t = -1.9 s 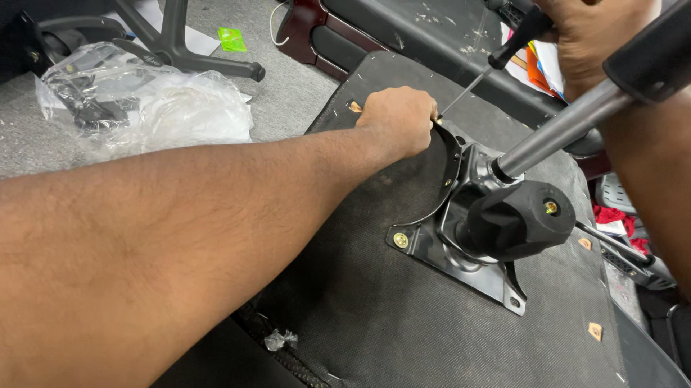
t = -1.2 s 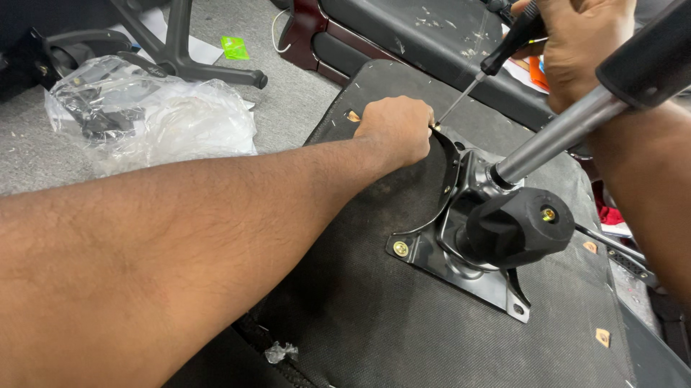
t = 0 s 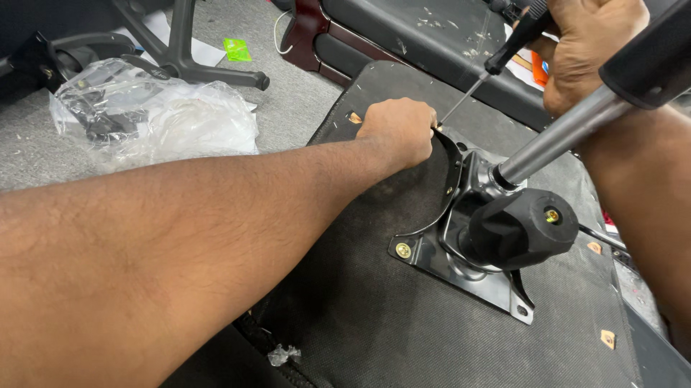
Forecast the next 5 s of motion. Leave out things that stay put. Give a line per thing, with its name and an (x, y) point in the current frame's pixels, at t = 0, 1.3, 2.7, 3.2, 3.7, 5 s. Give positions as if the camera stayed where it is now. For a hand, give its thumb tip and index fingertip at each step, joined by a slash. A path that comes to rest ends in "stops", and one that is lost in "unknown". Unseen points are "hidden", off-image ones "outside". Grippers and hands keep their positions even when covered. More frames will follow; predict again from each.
black-handled screwdriver: (501, 59) hidden (615, 342) (588, 329) (569, 307) (571, 291)
brass screw: (439, 126) (449, 151) stops
brass screw: (403, 250) (403, 250) (427, 287) (428, 294) (424, 297) hidden
left hand: (424, 135)/(428, 129) (430, 197)/(426, 191) (427, 322)/(431, 301) (434, 326)/(440, 292) (439, 315)/(439, 289) (439, 341)/(434, 290)
right hand: outside/(548, 4) (690, 62)/outside outside outside outside outside

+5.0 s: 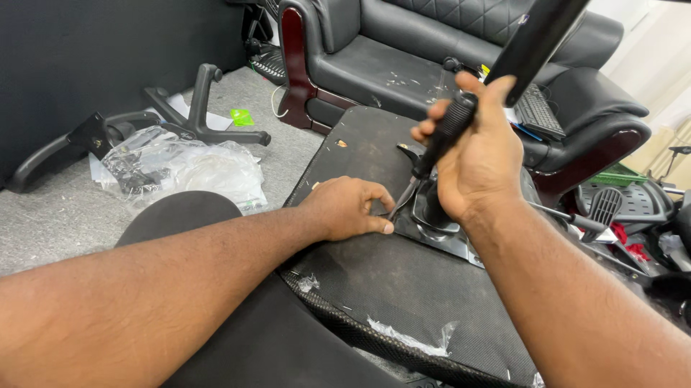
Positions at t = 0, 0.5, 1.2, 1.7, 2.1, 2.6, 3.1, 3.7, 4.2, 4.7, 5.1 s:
black-handled screwdriver: (429, 160) (557, 246) (495, 233) (490, 227) (491, 232) (501, 233) (503, 237) (498, 237) (509, 212) (490, 236) (558, 299)
brass screw: hidden hidden hidden hidden hidden hidden hidden hidden (397, 221) (446, 256) (459, 249)
left hand: (389, 234)/(386, 211) (393, 248)/(380, 202) (396, 243)/(380, 202) (400, 229)/(382, 206) (395, 235)/(379, 210) (391, 228)/(383, 205) (395, 232)/(388, 205) (397, 231)/(384, 199) (393, 200)/(410, 189) (427, 197)/(456, 214) (479, 233)/(481, 228)
right hand: (509, 75)/(456, 88) (492, 208)/(487, 195) (481, 254)/(470, 244) (468, 239)/(473, 236) (468, 248)/(470, 245) (476, 254)/(470, 243) (481, 258)/(477, 250) (480, 260)/(471, 249) (462, 217)/(481, 226) (448, 245)/(451, 252) (493, 241)/(492, 234)

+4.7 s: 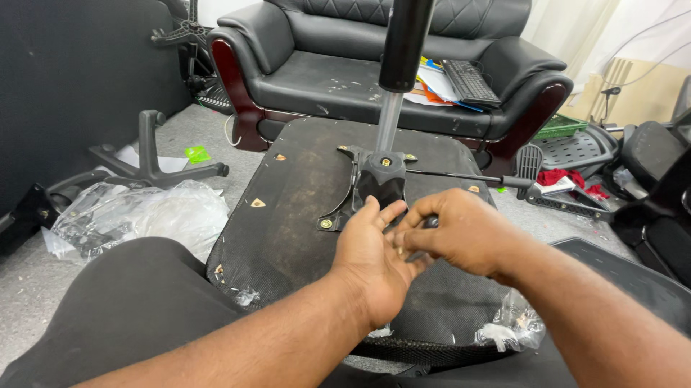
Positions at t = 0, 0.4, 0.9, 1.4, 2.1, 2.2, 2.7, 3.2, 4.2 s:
black-handled screwdriver: (432, 222) (509, 265) (504, 265) (504, 266) (501, 267) (501, 267) (500, 268) (499, 170) (467, 166)
brass screw: (401, 250) (413, 240) (426, 229) stops
left hand: (370, 198)/(404, 207) (429, 220)/(431, 214) (424, 238)/(427, 210) (419, 242)/(414, 238) (422, 238)/(420, 236) (422, 238)/(418, 237) (427, 241)/(421, 229) (429, 239)/(423, 235) (428, 237)/(421, 234)
right hand: (396, 241)/(402, 245) (441, 225)/(440, 218) (433, 230)/(429, 229) (438, 228)/(433, 228) (434, 232)/(429, 233) (434, 232)/(428, 233) (433, 232)/(431, 236) (496, 124)/(491, 105) (476, 124)/(482, 94)

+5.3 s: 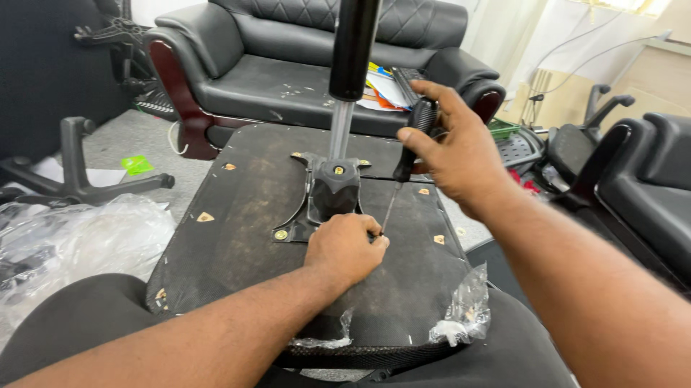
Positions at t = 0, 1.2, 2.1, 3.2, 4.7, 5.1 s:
right hand: (400, 139)/(408, 89) (404, 156)/(420, 101) (400, 145)/(428, 109) (393, 145)/(410, 94) (398, 144)/(406, 85) (410, 147)/(420, 89)

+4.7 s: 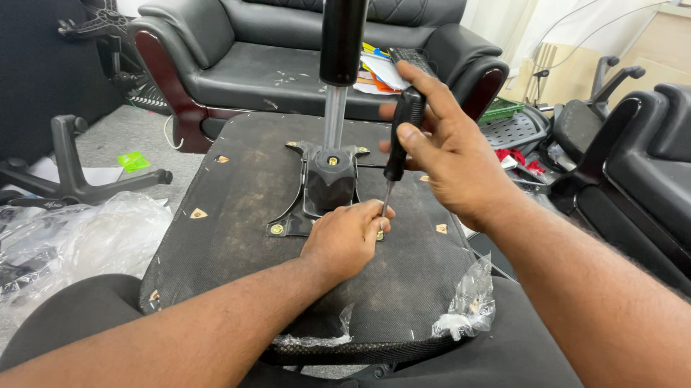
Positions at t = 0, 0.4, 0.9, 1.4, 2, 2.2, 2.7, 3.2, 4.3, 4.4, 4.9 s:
right hand: (393, 130)/(400, 67) (407, 132)/(415, 71) (399, 150)/(419, 92) (376, 134)/(392, 65) (393, 146)/(405, 87) (397, 137)/(414, 68) (398, 146)/(413, 70) (392, 156)/(407, 82) (395, 150)/(414, 75) (386, 154)/(409, 80) (387, 160)/(418, 82)

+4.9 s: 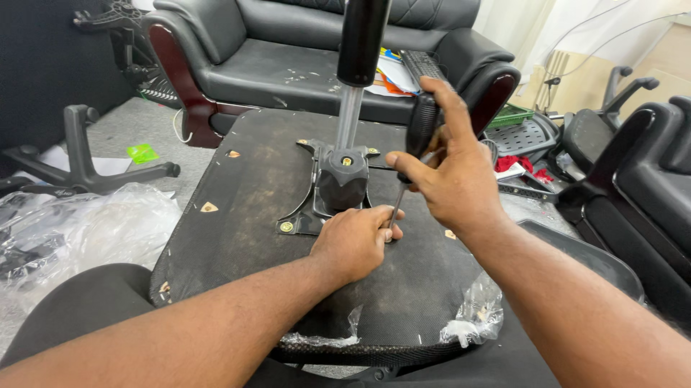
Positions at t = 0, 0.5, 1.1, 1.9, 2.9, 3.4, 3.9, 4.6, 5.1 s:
right hand: (399, 163)/(434, 86) (398, 162)/(439, 82) (400, 158)/(433, 80) (405, 158)/(437, 94) (398, 154)/(429, 83) (396, 146)/(418, 80) (394, 149)/(417, 71) (395, 151)/(417, 87) (398, 151)/(417, 62)

